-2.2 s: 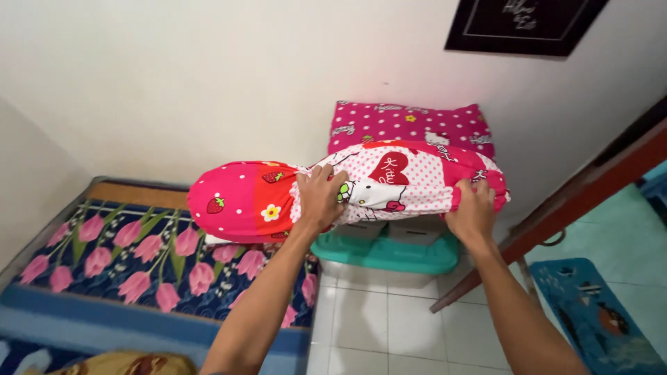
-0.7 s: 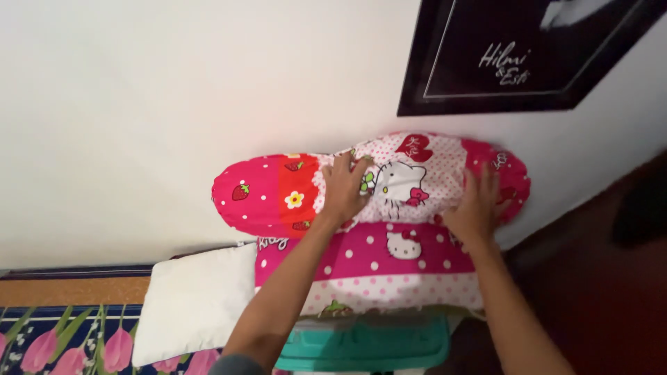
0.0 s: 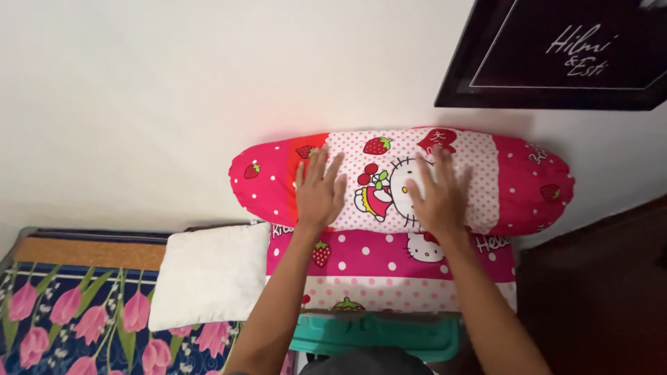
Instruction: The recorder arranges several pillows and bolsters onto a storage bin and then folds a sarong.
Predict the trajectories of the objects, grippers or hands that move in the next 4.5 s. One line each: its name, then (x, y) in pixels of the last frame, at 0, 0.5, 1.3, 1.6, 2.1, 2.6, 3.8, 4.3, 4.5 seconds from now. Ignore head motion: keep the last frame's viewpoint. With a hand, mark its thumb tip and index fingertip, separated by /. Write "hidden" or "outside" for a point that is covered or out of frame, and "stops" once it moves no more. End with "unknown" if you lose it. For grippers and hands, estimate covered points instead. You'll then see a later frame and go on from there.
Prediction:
left hand: (343, 176)/(340, 154) (372, 164)/(367, 140) (342, 170)/(333, 148) (323, 173)/(308, 148) (320, 201)/(312, 176) (284, 270)/(272, 240) outside outside outside
right hand: (407, 180)/(420, 155) (388, 163)/(398, 139) (426, 169)/(439, 146) (462, 183)/(484, 160) (452, 208)/(462, 188) (413, 244)/(422, 216) outside outside outside

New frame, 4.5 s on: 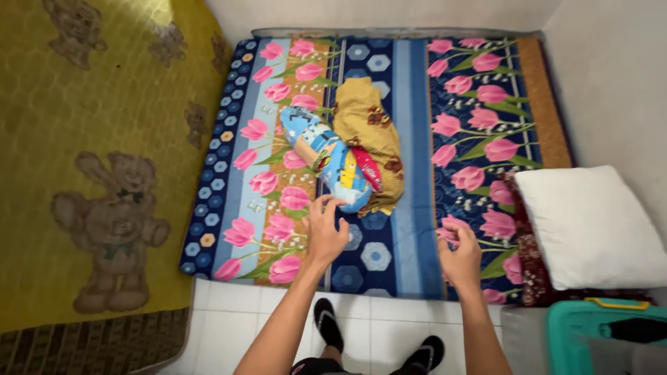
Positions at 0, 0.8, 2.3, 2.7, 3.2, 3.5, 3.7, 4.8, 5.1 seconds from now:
yellow-brown batik sarong: (371, 141) (371, 141) (343, 166) (342, 189) (343, 137) (330, 125) (326, 119) (351, 119) (359, 129)
left hand: (342, 221)/(342, 202) (343, 168)/(342, 157) (356, 110)/(365, 91) (343, 86)/(352, 83) (281, 77)/(285, 68) (280, 76)/(289, 65) (269, 62)/(275, 55) (205, 103)/(214, 95) (186, 106)/(191, 91)
right hand: (441, 237)/(446, 225) (374, 183)/(378, 175) (372, 103)/(370, 96) (353, 133)/(347, 109) (380, 138)/(375, 119) (390, 136)/(397, 124) (404, 140)/(411, 123) (537, 90)/(537, 82) (542, 87)/(542, 81)

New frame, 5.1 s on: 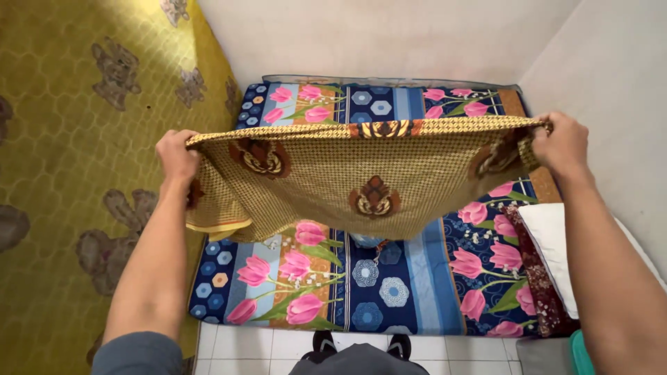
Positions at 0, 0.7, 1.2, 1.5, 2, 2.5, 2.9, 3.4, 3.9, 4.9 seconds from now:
yellow-brown batik sarong: (360, 177) (374, 170) (372, 206) (363, 202) (351, 175) (377, 145) (384, 147) (391, 118) (363, 187) (373, 199)
left hand: (189, 148)/(196, 134) (207, 176)/(198, 167) (387, 147)/(380, 137) (379, 122)/(378, 121) (371, 59)/(368, 52) (244, 47)/(230, 48) (254, 83)/(248, 85) (240, 72)/(241, 70) (289, 139)/(300, 154) (289, 160)/(276, 138)
right hand: (540, 128)/(539, 123) (579, 87)/(605, 66) (387, 127)/(404, 100) (378, 164)/(381, 135) (372, 186)/(376, 175) (538, 69)/(548, 82) (555, 79)/(556, 78) (529, 115)/(535, 107) (457, 161)/(439, 167) (467, 165)/(468, 167)

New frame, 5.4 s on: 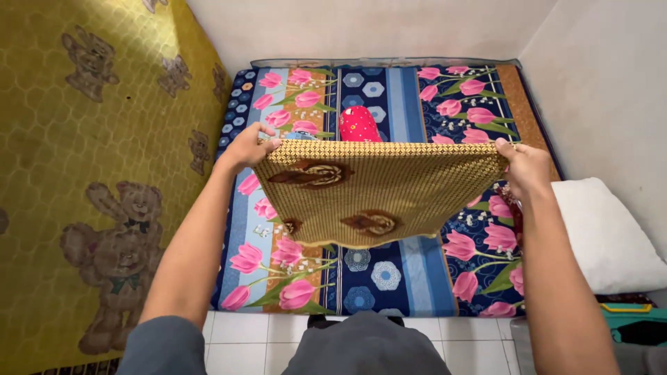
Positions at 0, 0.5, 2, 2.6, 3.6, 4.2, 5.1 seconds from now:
yellow-brown batik sarong: (375, 191) (380, 175) (391, 179) (437, 169) (623, 235) outside outside
left hand: (279, 145)/(272, 136) (265, 142)/(263, 137) (354, 114)/(349, 109) (411, 143)/(410, 130) (608, 173)/(609, 165) outside outside
right hand: (499, 139)/(495, 149) (519, 135)/(523, 146) (449, 115)/(485, 106) (507, 162)/(526, 141) outside outside outside

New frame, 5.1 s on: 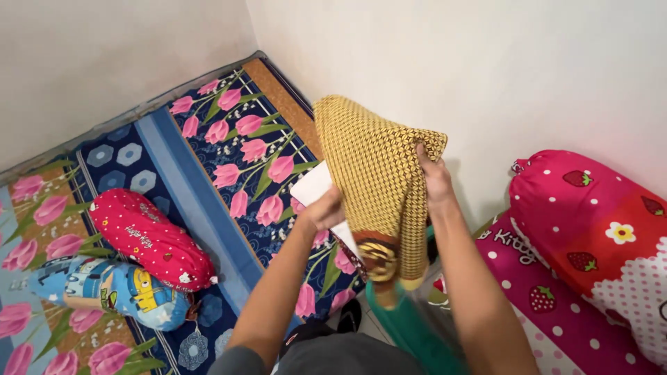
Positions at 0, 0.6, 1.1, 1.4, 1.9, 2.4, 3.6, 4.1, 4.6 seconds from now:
yellow-brown batik sarong: (377, 182) (374, 200) (381, 198) (367, 182) stops
red-pink polka dot bolster: (151, 239) (151, 239) (151, 239) (151, 239) (151, 239) (151, 239) (143, 208) (139, 238) (161, 230)
left hand: (330, 175)/(357, 170) (351, 185)/(315, 152) (350, 186)/(343, 177) (326, 182)/(294, 159) (274, 203)/(239, 195) (180, 249)/(140, 248) (147, 283)/(128, 275) (131, 264)/(158, 264) (165, 244)/(173, 242)
right hand: (419, 145)/(403, 141) (405, 195)/(411, 168) (408, 172)/(419, 165) (397, 149)/(412, 125) (336, 175)/(343, 155) (238, 213)/(244, 195) (192, 246)/(194, 241) (148, 268)/(152, 271) (126, 234)/(138, 225)

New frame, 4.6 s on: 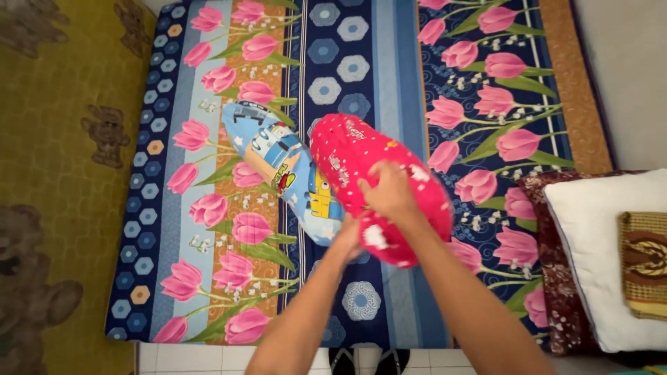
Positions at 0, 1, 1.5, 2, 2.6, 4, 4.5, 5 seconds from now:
red-pink polka dot bolster: (377, 187) (393, 229) (454, 306) outside hidden outside hidden outside
left hand: (374, 207)/(380, 207) (387, 249)/(306, 199) (368, 289)/(358, 236) outside unknown
right hand: (360, 183)/(372, 175) (439, 283)/(450, 268) outside outside unknown

